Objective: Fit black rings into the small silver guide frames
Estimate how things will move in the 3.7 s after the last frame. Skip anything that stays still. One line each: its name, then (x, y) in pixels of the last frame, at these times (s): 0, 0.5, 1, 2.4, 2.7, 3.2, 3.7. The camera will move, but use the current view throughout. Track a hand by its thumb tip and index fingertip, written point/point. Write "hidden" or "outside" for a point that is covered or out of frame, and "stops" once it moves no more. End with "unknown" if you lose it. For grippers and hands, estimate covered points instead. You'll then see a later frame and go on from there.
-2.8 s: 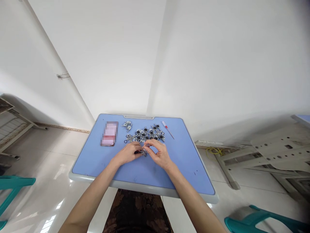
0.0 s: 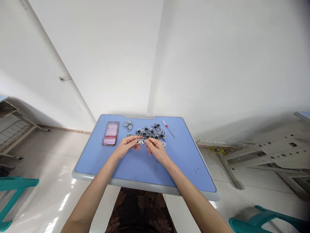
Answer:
silver guide frame with prongs: (141, 142) (141, 141) (140, 139) (136, 123) stops
left hand: (138, 140)/(143, 138) (139, 141)/(138, 139) (136, 137)/(136, 139) (127, 148)/(128, 144) (129, 144)/(131, 144) (139, 139)/(142, 137) (136, 141)/(140, 139)
right hand: (145, 140)/(147, 147) (146, 140)/(146, 142) (146, 138)/(145, 141) (153, 133)/(152, 136) (155, 132)/(154, 134) stops

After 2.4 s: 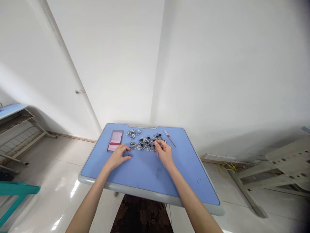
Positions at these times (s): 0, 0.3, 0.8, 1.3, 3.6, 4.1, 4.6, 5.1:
silver guide frame with prongs: hidden hidden hidden (139, 147) (139, 161) stops
black rubber ring: hidden hidden hidden hidden (129, 149) (131, 148) (134, 148) (144, 150)
left hand: (130, 156)/(131, 152) (131, 151)/(134, 152) (141, 147)/(145, 146) (139, 149)/(142, 148) unknown
right hand: (155, 142)/(154, 145) (157, 141)/(156, 143) (157, 141)/(156, 144) (157, 141)/(156, 144) (161, 139)/(160, 141) (160, 140)/(159, 142) (159, 140)/(159, 143) (145, 149)/(144, 152)

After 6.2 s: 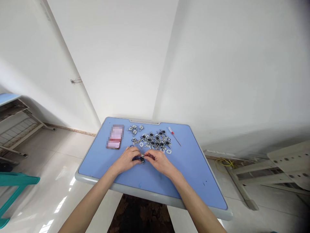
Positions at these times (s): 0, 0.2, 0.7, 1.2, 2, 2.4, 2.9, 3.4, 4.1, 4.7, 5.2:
black rubber ring: (132, 146) (132, 146) (132, 146) (132, 146) (132, 146) (134, 148) (133, 149) (151, 146) (153, 149) stops
thin red-handled tool: (149, 157) (149, 159) (151, 159) (150, 161) hidden hidden hidden hidden hidden (168, 166) (170, 166)
left hand: (142, 162)/(142, 159) (141, 161)/(143, 158) (142, 161)/(143, 158) (140, 160)/(143, 159) (130, 146)/(132, 144) (132, 147)/(133, 146) (133, 146)/(132, 145) (152, 144)/(150, 141) (155, 148)/(152, 149) (152, 147)/(152, 149) (151, 147)/(153, 147)
right hand: (146, 156)/(144, 159) (145, 159)/(145, 162) (146, 159)/(147, 162) (146, 162)/(146, 165) (153, 151)/(153, 154) (153, 151)/(152, 154) (151, 151)/(152, 155) (154, 146)/(153, 147) (156, 147)/(158, 151) (157, 144)/(156, 150) (158, 146)/(159, 151)

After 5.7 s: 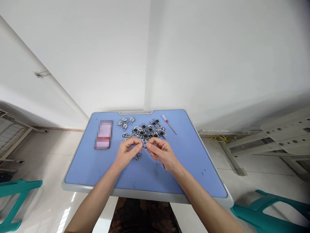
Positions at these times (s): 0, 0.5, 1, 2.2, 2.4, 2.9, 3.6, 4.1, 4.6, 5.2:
black rubber ring: (144, 146) (144, 146) (144, 144) hidden hidden hidden hidden hidden (125, 146) hidden
thin red-handled tool: (163, 164) (162, 165) (163, 164) (147, 154) (146, 156) (145, 153) hidden hidden hidden hidden
left hand: (142, 144)/(142, 149) (142, 145)/(141, 148) (142, 146)/(142, 146) (135, 143)/(137, 144) (135, 142)/(136, 143) (134, 141)/(136, 143) (133, 144)/(136, 144) (133, 148)/(136, 149) (127, 136)/(128, 137) (131, 140)/(135, 137)
right hand: (146, 143)/(149, 148) (146, 144)/(147, 147) (147, 143)/(148, 146) (141, 156)/(139, 160) (140, 157)/(138, 161) (139, 154)/(139, 158) (146, 140)/(143, 141) (147, 141)/(146, 140) (142, 157)/(142, 156) (144, 153)/(144, 155)

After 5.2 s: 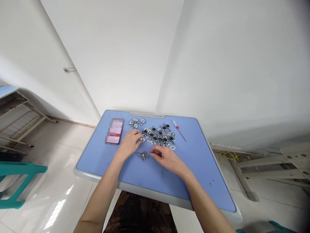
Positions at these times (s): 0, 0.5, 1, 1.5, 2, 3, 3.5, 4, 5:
flat silver retaining plate: (142, 140) (142, 141) (142, 138) (154, 142) (151, 145) (146, 157) (145, 154) stops
left hand: (141, 140)/(144, 138) (142, 141)/(144, 139) (142, 139)/(142, 140) (154, 142)/(153, 143) (152, 141)/(149, 143) (146, 138)/(144, 141) (146, 139)/(144, 142) (147, 139)/(144, 142) (143, 157)/(146, 152)
right hand: (152, 154)/(152, 156) (152, 153)/(152, 155) (152, 151)/(153, 154) (152, 145)/(157, 150) (153, 147)/(156, 152) (148, 160)/(148, 164) (148, 157)/(147, 161) (147, 153)/(148, 157) (151, 156)/(149, 157)

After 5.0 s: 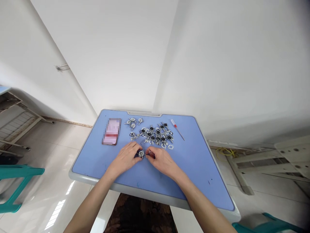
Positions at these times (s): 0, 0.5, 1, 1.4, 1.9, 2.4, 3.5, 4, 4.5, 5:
silver guide frame with prongs: (141, 154) (140, 157) (141, 159) (141, 160) stops
flat silver retaining plate: (141, 153) (140, 157) (141, 160) (141, 161) (142, 162) stops
thin red-handled tool: (151, 155) (150, 159) (151, 163) (151, 165) (153, 164) hidden hidden hidden hidden hidden
left hand: (141, 157)/(144, 153) (141, 161)/(142, 157) (140, 162)/(141, 160) (140, 163)/(142, 162) (140, 163)/(142, 164) (140, 163)/(143, 163) (142, 163)/(143, 165) stops
right hand: (149, 156)/(147, 157) (148, 159)/(147, 161) (149, 162)/(149, 165) (150, 164)/(151, 166) (151, 164)/(151, 166) (148, 147)/(144, 145) (146, 151)/(141, 150) (147, 148)/(142, 148) (148, 151)/(144, 151) (151, 152)/(146, 153)

